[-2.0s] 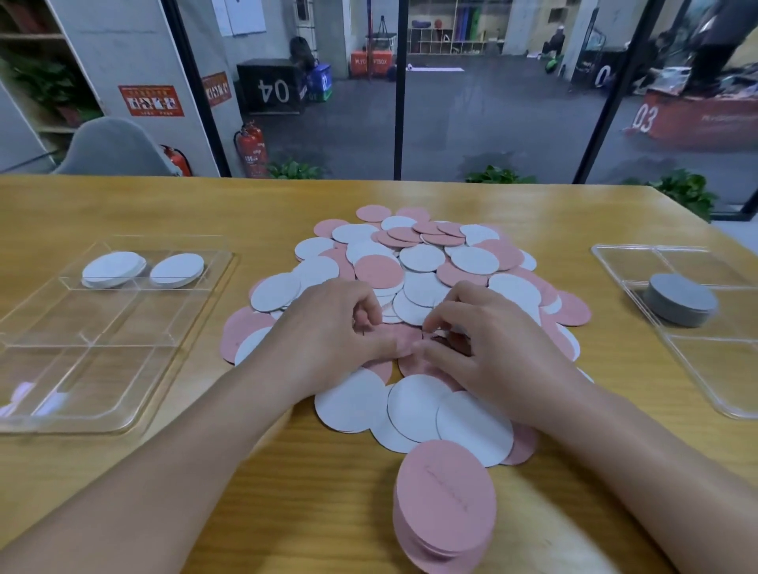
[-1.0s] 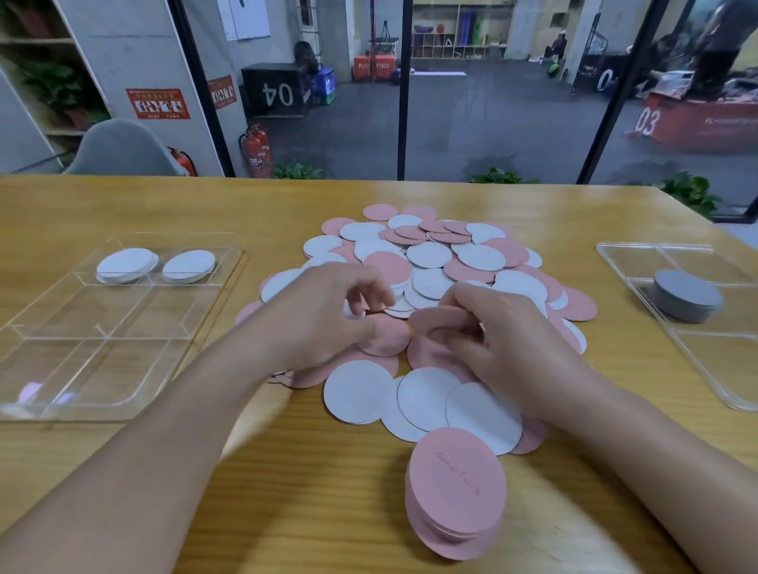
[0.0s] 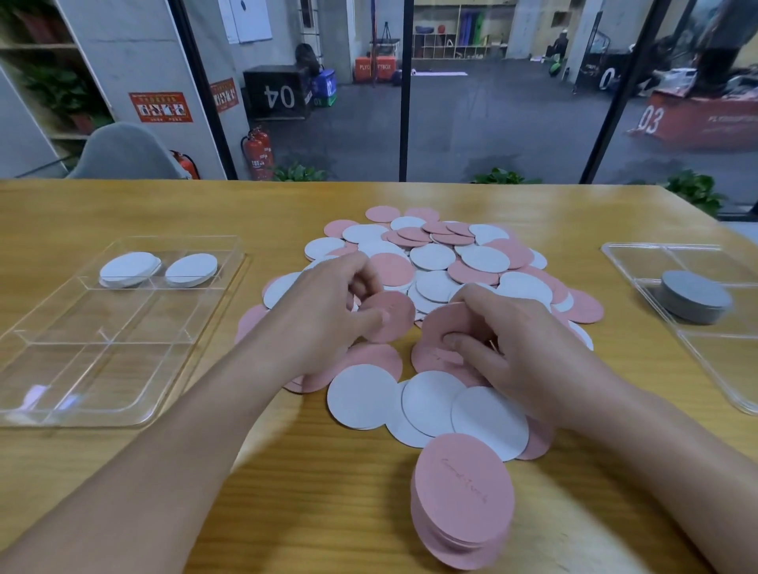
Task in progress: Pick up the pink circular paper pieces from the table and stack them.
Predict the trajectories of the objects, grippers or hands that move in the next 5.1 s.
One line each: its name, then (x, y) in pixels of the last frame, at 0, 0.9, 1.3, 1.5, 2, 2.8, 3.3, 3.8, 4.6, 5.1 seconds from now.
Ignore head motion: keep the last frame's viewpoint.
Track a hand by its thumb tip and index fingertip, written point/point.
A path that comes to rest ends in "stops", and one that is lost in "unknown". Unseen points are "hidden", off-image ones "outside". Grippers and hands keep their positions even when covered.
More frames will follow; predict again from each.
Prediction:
small bunch of pink paper discs: (450, 327) (469, 317) (466, 313) (458, 314) (445, 336) (447, 326) (430, 335) (429, 342) stops
pink paper disc: (434, 359) (441, 355) (428, 344) (415, 324) hidden hidden hidden hidden hidden hidden
pink paper disc: (374, 357) (374, 357) (374, 357) (374, 357) (374, 357) (396, 318) hidden hidden hidden hidden
pink paper disc: hidden hidden hidden hidden hidden hidden hidden hidden (330, 313) (381, 309)
white paper disc: hidden hidden hidden hidden hidden hidden hidden hidden (326, 348) (377, 345)
left hand: (383, 316)/(376, 299) (443, 360)/(402, 364) (410, 334)/(406, 310) (398, 304)/(400, 309) (377, 337)/(397, 332) (379, 291)/(377, 308) (391, 327)/(403, 308) (346, 333)/(302, 286) (343, 344)/(323, 304) (393, 347)/(376, 287)
right hand: (455, 340)/(468, 336) (468, 330)/(487, 328) (466, 327)/(482, 324) (460, 327)/(474, 319) (451, 345)/(476, 349) (452, 340)/(455, 327) (442, 346)/(441, 318) (440, 352)/(461, 353) stops

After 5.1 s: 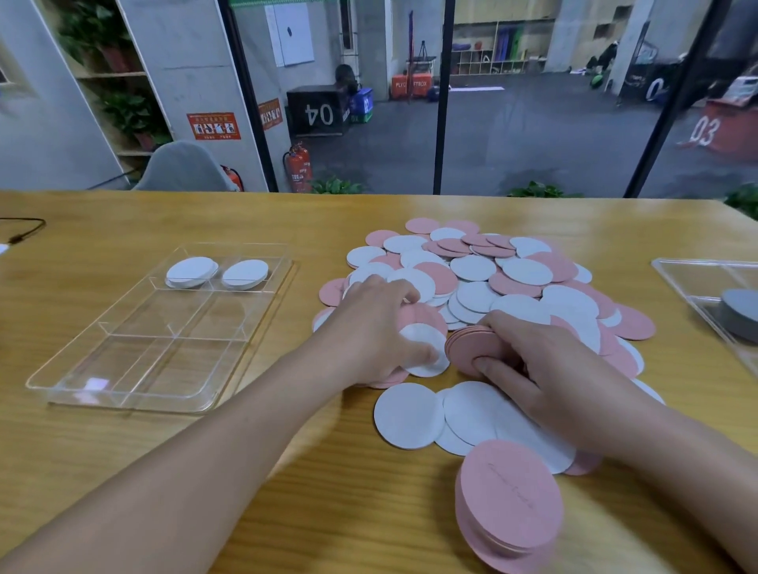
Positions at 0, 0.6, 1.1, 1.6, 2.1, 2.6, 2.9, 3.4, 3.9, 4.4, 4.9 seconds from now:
pink paper disc: (423, 316) (454, 315) (423, 296) hidden hidden hidden hidden hidden hidden hidden hidden
pink paper disc: hidden hidden (409, 332) (415, 327) (421, 321) (413, 304) (415, 317) hidden hidden hidden hidden
pink paper disc: hidden (399, 364) (399, 364) (399, 364) (399, 364) (399, 364) (399, 364) (399, 364) (384, 363) (374, 352) (437, 314)
white paper disc: (423, 349) (429, 320) (434, 355) (434, 355) (434, 355) (434, 355) (434, 355) (434, 355) (434, 355) (434, 355) hidden
left hand: (435, 354)/(418, 295) (441, 311)/(423, 289) (398, 295)/(411, 275) (433, 327)/(456, 327) (423, 334)/(412, 311) (402, 281)/(392, 295) (402, 305)/(406, 299) (421, 322)/(435, 330) (400, 378)/(367, 357) (364, 359)/(361, 335) (416, 293)/(428, 295)
right hand: (484, 365)/(505, 367) (487, 363)/(513, 367) (490, 359)/(513, 361) (484, 362)/(491, 357) (484, 363)/(500, 364) (484, 361)/(505, 365) (484, 362)/(506, 366) (476, 363)/(491, 365) (478, 362)/(493, 366) (478, 365)/(499, 371) (480, 364)/(506, 370)

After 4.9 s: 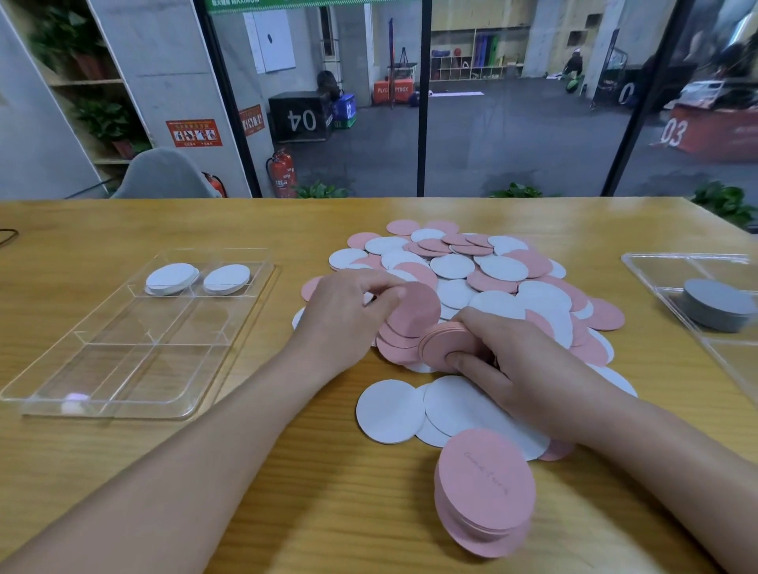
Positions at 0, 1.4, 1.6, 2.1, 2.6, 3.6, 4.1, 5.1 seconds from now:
left hand: (396, 292)/(408, 293) (410, 320)/(391, 308) (415, 327)/(392, 307) (385, 308)/(385, 310) (398, 321)/(417, 317) (405, 333)/(421, 335) (425, 345)/(424, 344) (416, 316)/(398, 288)
right hand: (458, 358)/(482, 362) (456, 362)/(472, 361) (456, 362)/(465, 358) (458, 358)/(477, 356) (458, 362)/(473, 363) (457, 360)/(453, 342) (454, 351)/(454, 345) (460, 351)/(462, 350)

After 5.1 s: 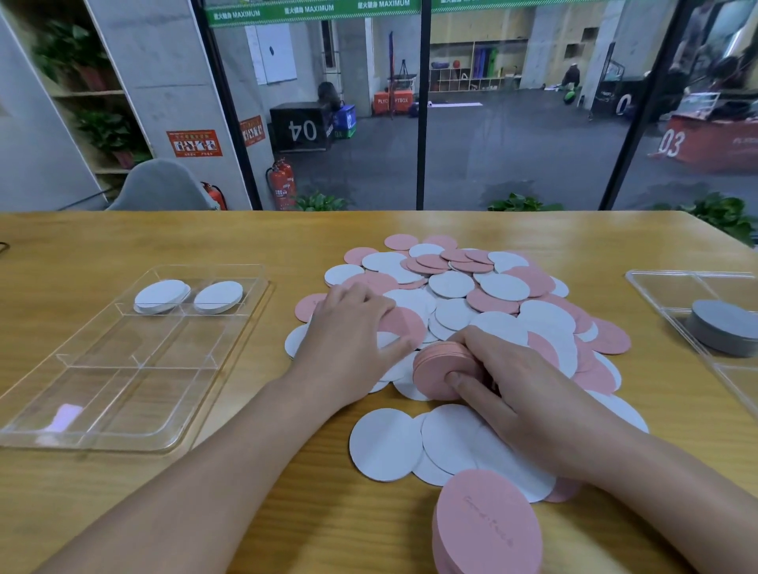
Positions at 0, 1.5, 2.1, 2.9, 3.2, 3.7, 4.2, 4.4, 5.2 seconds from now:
small bunch of pink paper discs: (445, 369) (440, 369) (439, 369) (443, 368) (437, 371) (447, 364) (482, 531) (487, 546) (488, 540)
pink paper disc: (372, 283) (374, 287) (390, 301) (403, 344) hidden hidden hidden hidden hidden
left hand: (414, 339)/(395, 308) (346, 290)/(357, 286) (348, 295)/(366, 302) (382, 335)/(386, 332) (397, 366)/(422, 366) (404, 356)/(413, 353) (404, 354)/(387, 400) (463, 487)/(413, 526) (445, 550)/(432, 562)
right hand: (459, 380)/(462, 378) (453, 383)/(467, 385) (453, 380)/(467, 383) (455, 380)/(467, 383) (454, 380)/(457, 378) (470, 362)/(471, 356) (517, 511)/(527, 526) (515, 514)/(538, 543) outside/(499, 545)

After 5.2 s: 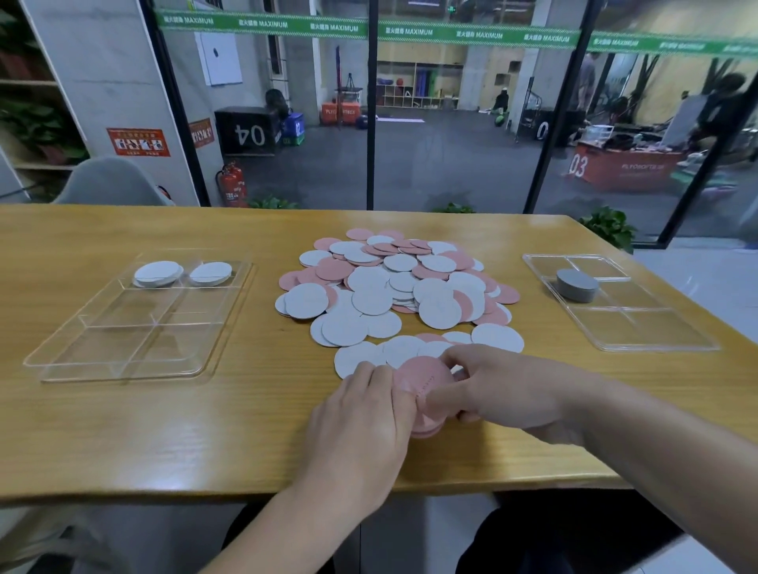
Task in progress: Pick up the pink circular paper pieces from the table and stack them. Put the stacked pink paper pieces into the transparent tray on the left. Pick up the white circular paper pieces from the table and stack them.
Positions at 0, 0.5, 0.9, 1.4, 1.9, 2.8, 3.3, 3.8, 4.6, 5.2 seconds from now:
tall stack of pink paper discs: (424, 400) (408, 388) (405, 385) (346, 378) (126, 278) (117, 294) stops
small bunch of white paper discs: hidden hidden hidden hidden hidden hidden (435, 347) (434, 339) (437, 305) (428, 311)
white paper disc: hidden hidden hidden hidden hidden hidden (401, 351) (404, 340) (391, 286) (396, 314)
left hand: (400, 384)/(392, 404) (416, 416)/(397, 355) (412, 416)/(404, 366) (334, 403)/(342, 353) (74, 280)/(94, 300) (54, 265)/(63, 300) (392, 356)/(379, 328) (417, 353)/(400, 326) (382, 279)/(368, 304) (389, 303)/(394, 300)
right hand: (426, 410)/(430, 389) (414, 423)/(417, 347) (423, 414)/(418, 349) (357, 397)/(351, 350) (119, 275)/(147, 277) (138, 258)/(175, 276) (419, 357)/(418, 349) (428, 361)/(433, 327) (448, 291)/(442, 301) (428, 321)/(426, 288)

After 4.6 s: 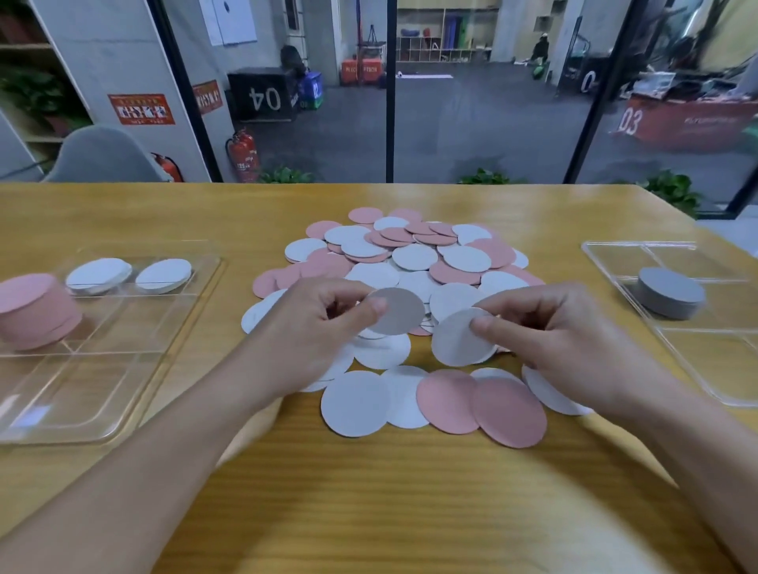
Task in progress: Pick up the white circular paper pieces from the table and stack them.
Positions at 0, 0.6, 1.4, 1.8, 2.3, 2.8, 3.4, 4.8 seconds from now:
small bunch of white paper discs: (463, 337) (449, 349) (442, 352) (448, 349) (431, 356) (438, 354) (448, 348) (439, 356)
white paper disc: (393, 310) (400, 352) hidden hidden hidden hidden hidden hidden
white paper disc: hidden hidden (376, 318) (381, 336) hidden hidden hidden hidden
white paper disc: (355, 404) (355, 404) (355, 404) (355, 404) (355, 404) (362, 400) (379, 330) hidden
left hand: (380, 297)/(359, 334) (390, 331)/(398, 327) (375, 320)/(369, 294) (367, 325)/(373, 302) (381, 346)/(400, 321) (358, 426)/(376, 374) (371, 309)/(378, 314) (377, 413)/(397, 365)
right hand: (482, 317)/(472, 330) (449, 362)/(447, 313) (447, 358)/(467, 367) (451, 354)/(474, 367) (435, 366)/(445, 374) (443, 360)/(463, 375) (450, 356)/(464, 360) (443, 365)/(463, 371)

